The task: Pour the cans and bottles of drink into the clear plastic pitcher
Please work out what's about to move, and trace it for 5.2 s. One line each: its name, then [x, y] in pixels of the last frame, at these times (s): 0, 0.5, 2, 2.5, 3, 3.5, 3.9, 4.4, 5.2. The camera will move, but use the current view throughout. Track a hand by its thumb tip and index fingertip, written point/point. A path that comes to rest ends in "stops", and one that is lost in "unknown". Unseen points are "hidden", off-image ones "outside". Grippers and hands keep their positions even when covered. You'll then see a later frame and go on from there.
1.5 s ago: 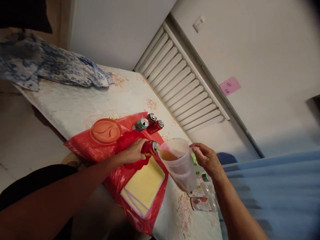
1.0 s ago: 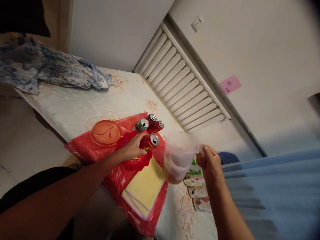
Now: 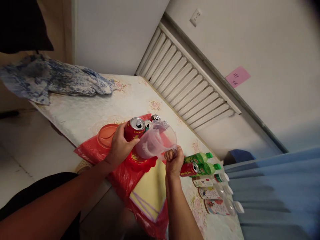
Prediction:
red drink can: [134, 129] [148, 164] [190, 186] [197, 181] [196, 181] [196, 179] stops
left hand: [137, 137]/[130, 123] [148, 173]/[145, 153] [172, 191]/[175, 173] [170, 187]/[174, 175] [168, 188]/[174, 175] stops
right hand: [178, 146]/[176, 154] [179, 147]/[174, 154] [187, 190]/[192, 184] [194, 183]/[198, 181] [188, 182]/[193, 183] [189, 182]/[194, 181] stops

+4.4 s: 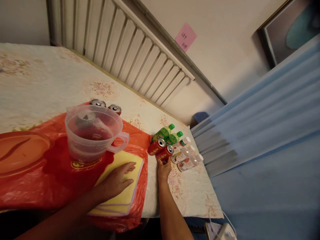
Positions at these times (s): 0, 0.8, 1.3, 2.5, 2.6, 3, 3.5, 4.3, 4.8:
right hand: [160, 158]/[165, 155] [160, 158]/[164, 155] [161, 158]/[165, 156] [151, 162]/[149, 153] [151, 162]/[149, 153] [151, 162]/[149, 153] [151, 162]/[149, 154] [162, 156]/[166, 156] [161, 156]/[165, 155]

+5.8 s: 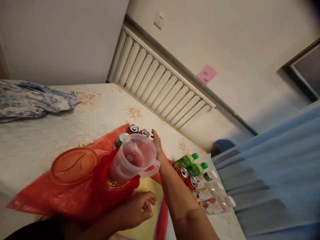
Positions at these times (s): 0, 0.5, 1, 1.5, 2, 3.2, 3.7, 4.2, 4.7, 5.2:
clear plastic pitcher: [133, 158] [133, 158] [133, 158] [133, 158] [133, 158] [137, 153] [175, 159] [175, 190] [171, 191] [170, 190]
red drink can: [143, 134] [153, 138] [170, 178] [158, 201] [152, 203] [145, 205] [141, 181] [137, 169] stops
left hand: [149, 216]/[156, 204] [150, 216]/[156, 202] [153, 207]/[152, 178] [155, 221]/[160, 192] [146, 223]/[156, 191] [133, 235]/[149, 196] [133, 202]/[142, 176] [132, 185]/[136, 164] stops

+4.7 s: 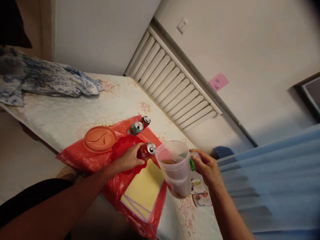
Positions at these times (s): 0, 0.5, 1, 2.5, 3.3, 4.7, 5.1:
right hand: [191, 155]/[188, 153] [188, 154]/[185, 152] [186, 152]/[184, 151] [185, 150]/[184, 148] stops

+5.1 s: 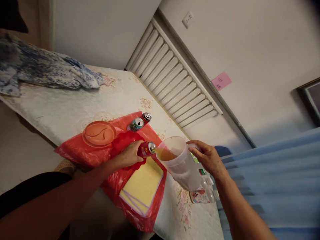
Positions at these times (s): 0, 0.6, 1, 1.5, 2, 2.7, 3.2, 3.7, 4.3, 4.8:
clear plastic pitcher: [179, 163] [180, 163] [180, 163] [180, 163] [174, 163] [170, 140] [147, 136] [147, 142] stops
red drink can: [146, 149] [146, 150] [146, 150] [146, 150] [146, 149] [147, 161] [151, 184] [155, 181] [159, 174] [165, 184]
left hand: [140, 159]/[146, 147] [141, 159]/[145, 148] [141, 159]/[146, 148] [141, 159]/[146, 148] [141, 159]/[145, 148] [141, 174]/[150, 156] [139, 201]/[153, 179] [145, 197]/[158, 175] [153, 186]/[162, 168] [160, 194]/[167, 175]
right hand: [188, 147]/[186, 147] [188, 147]/[186, 146] [188, 147]/[186, 147] [187, 147]/[185, 146] [189, 150]/[187, 148] [195, 137]/[195, 146] [171, 135]/[171, 142] [172, 146]/[167, 144] [158, 184]/[164, 169] [162, 190]/[167, 176]

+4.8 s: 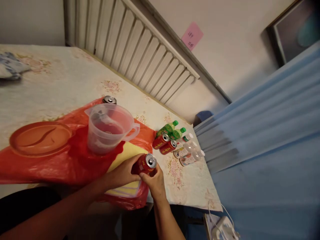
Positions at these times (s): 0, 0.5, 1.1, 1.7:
red drink can: [145, 165] [176, 166] [176, 156] [174, 155]
left hand: [142, 176]/[147, 156] [135, 169]/[138, 165] stops
right hand: [140, 173]/[145, 158] [174, 168]/[178, 163] [174, 156]/[178, 154] [170, 160]/[174, 156]

